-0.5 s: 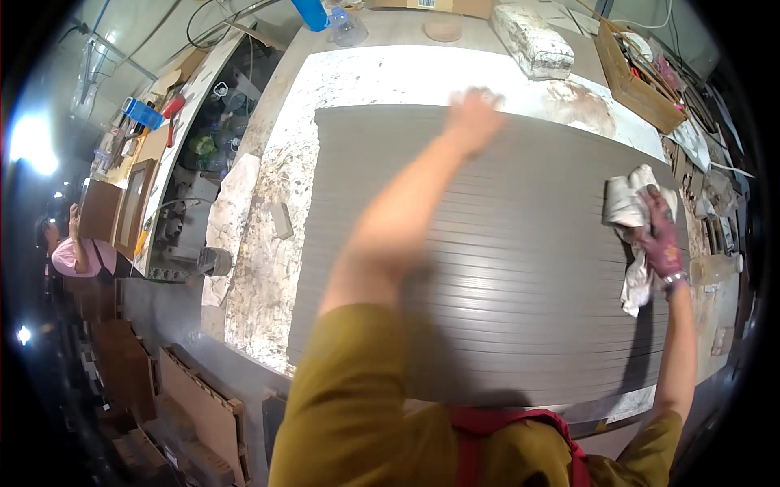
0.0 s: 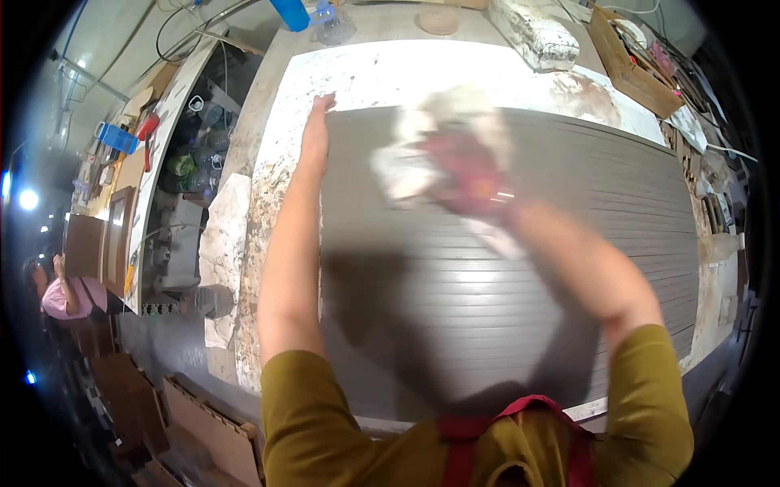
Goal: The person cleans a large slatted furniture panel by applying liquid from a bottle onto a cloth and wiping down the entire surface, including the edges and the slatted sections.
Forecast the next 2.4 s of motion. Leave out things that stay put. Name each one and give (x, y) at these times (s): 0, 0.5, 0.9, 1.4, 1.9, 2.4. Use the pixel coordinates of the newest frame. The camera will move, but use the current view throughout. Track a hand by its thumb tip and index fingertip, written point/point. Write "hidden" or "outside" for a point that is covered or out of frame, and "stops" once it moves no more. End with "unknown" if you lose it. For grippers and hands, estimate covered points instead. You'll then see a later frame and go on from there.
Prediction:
stained white cloth: (445, 152) (449, 154) (440, 154) (638, 199) (624, 231) (700, 287)
left hand: (320, 94)/(341, 97) (299, 108)/(337, 98) (306, 105)/(341, 95) (338, 103)/(334, 92) (484, 130)/(474, 103) (693, 255)/(689, 237)
right hand: (437, 188)/(431, 145) (431, 163)/(425, 138) (402, 148)/(399, 126) (623, 187)/(636, 171) (604, 256)/(617, 219) (710, 288)/(703, 275)

